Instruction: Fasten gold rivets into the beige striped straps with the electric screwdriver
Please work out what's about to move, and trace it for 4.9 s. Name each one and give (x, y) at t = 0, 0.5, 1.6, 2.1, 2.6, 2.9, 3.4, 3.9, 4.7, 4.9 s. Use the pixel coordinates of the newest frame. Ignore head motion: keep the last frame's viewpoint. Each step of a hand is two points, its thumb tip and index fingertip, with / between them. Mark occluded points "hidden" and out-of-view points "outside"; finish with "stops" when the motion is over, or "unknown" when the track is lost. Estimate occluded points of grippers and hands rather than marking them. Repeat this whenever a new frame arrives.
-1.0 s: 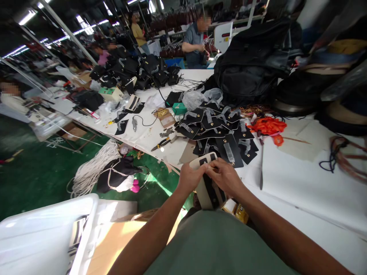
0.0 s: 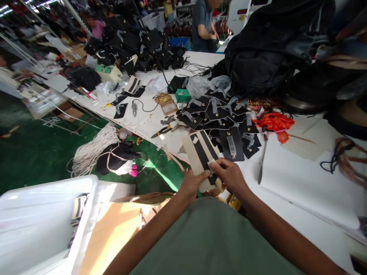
beige and black striped panel: (202, 159) (201, 146) (197, 149) (160, 159) (144, 215) hidden hidden hidden hidden hidden
beige and black striped panel: hidden hidden hidden hidden hidden hidden (202, 135) (199, 141) (203, 149) (208, 147)
strip of masking tape: (214, 173) (211, 174) (202, 177) (196, 180) (195, 176) (213, 172) (226, 166) (220, 162) (209, 169) (212, 169)
left hand: (209, 168)/(208, 164) (211, 166)/(210, 162) (201, 168)/(200, 166) (167, 172)/(165, 172) (157, 196)/(158, 201) (196, 162)/(194, 155) (203, 142)/(204, 138) (196, 143)/(196, 145) (207, 165)/(205, 159) (211, 165)/(210, 159)
right hand: (211, 163)/(215, 171) (209, 170)/(218, 179) (202, 174)/(205, 182) (197, 175)/(198, 180) (198, 171)/(199, 171) (210, 168)/(214, 175) (224, 161)/(226, 168) (217, 152)/(219, 161) (207, 167)/(213, 172) (210, 167)/(215, 173)

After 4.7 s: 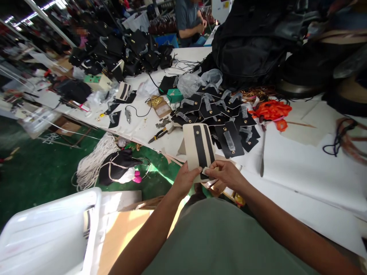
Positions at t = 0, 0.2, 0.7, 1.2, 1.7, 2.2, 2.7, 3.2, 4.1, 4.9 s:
beige and black striped panel: (199, 150) (203, 148) (203, 148) (205, 147) (202, 164) (197, 165) (199, 167) (203, 176) (203, 176) (206, 178)
strip of masking tape: (206, 171) (210, 171) (211, 172) (208, 182) (209, 165) (208, 168) (221, 164) (211, 162) stops
left hand: (204, 167)/(202, 160) (208, 167)/(207, 160) (210, 167)/(208, 162) (202, 162)/(199, 158) (207, 180)/(205, 174) (196, 160)/(193, 156) (199, 158)/(196, 150) (204, 164)/(205, 156) (202, 160)/(206, 158) (208, 165)/(208, 160)
right hand: (205, 169)/(211, 173) (207, 169)/(214, 174) (209, 173)/(215, 176) (207, 178)/(211, 184) (208, 164)/(213, 168) (207, 167)/(211, 170) (220, 159)/(217, 156) (210, 161)/(214, 166) (207, 162)/(215, 171) (208, 164)/(219, 172)

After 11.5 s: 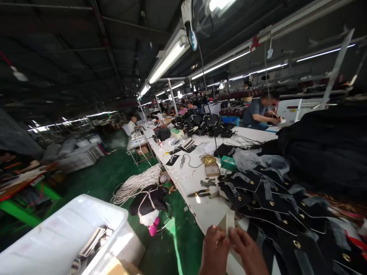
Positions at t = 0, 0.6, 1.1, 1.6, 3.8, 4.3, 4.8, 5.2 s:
beige and black striped panel: hidden (273, 250) (273, 250) (273, 250) (267, 237) outside outside outside
strip of masking tape: (229, 225) outside outside outside outside outside outside outside
left hand: (231, 236)/(231, 247) outside outside outside (301, 255)/(292, 246) (288, 265)/(281, 253) unknown
right hand: (232, 229)/(229, 235) outside outside outside outside outside outside outside

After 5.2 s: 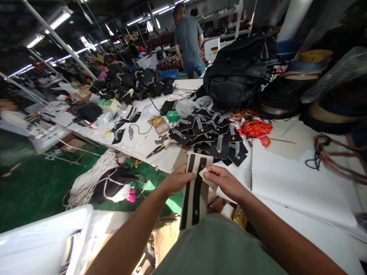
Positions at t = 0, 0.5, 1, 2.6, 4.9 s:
beige and black striped panel: (196, 191) (199, 190) (197, 187) (197, 155) hidden
strip of masking tape: (206, 176) (204, 169) (205, 169) (211, 181) (196, 177)
left hand: (200, 176)/(202, 170) (204, 173)/(204, 167) (204, 169)/(204, 167) (203, 171)/(204, 168) (188, 173)/(187, 170)
right hand: (205, 173)/(205, 180) (203, 168)/(211, 178) (203, 170)/(216, 179) (210, 181)/(219, 190) (200, 170)/(201, 173)

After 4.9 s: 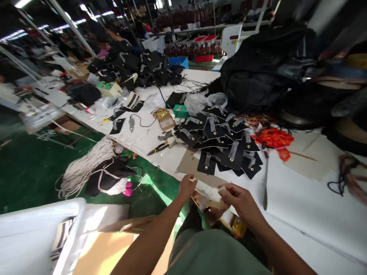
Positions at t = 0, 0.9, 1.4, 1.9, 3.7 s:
beige and black striped panel: (207, 162) hidden hidden outside (245, 219)
strip of masking tape: (208, 190) (221, 186) (216, 191) (224, 201) hidden
right hand: (220, 190)/(218, 191) (219, 180)/(220, 186) (215, 189)/(213, 191) (224, 202)/(223, 202) unknown

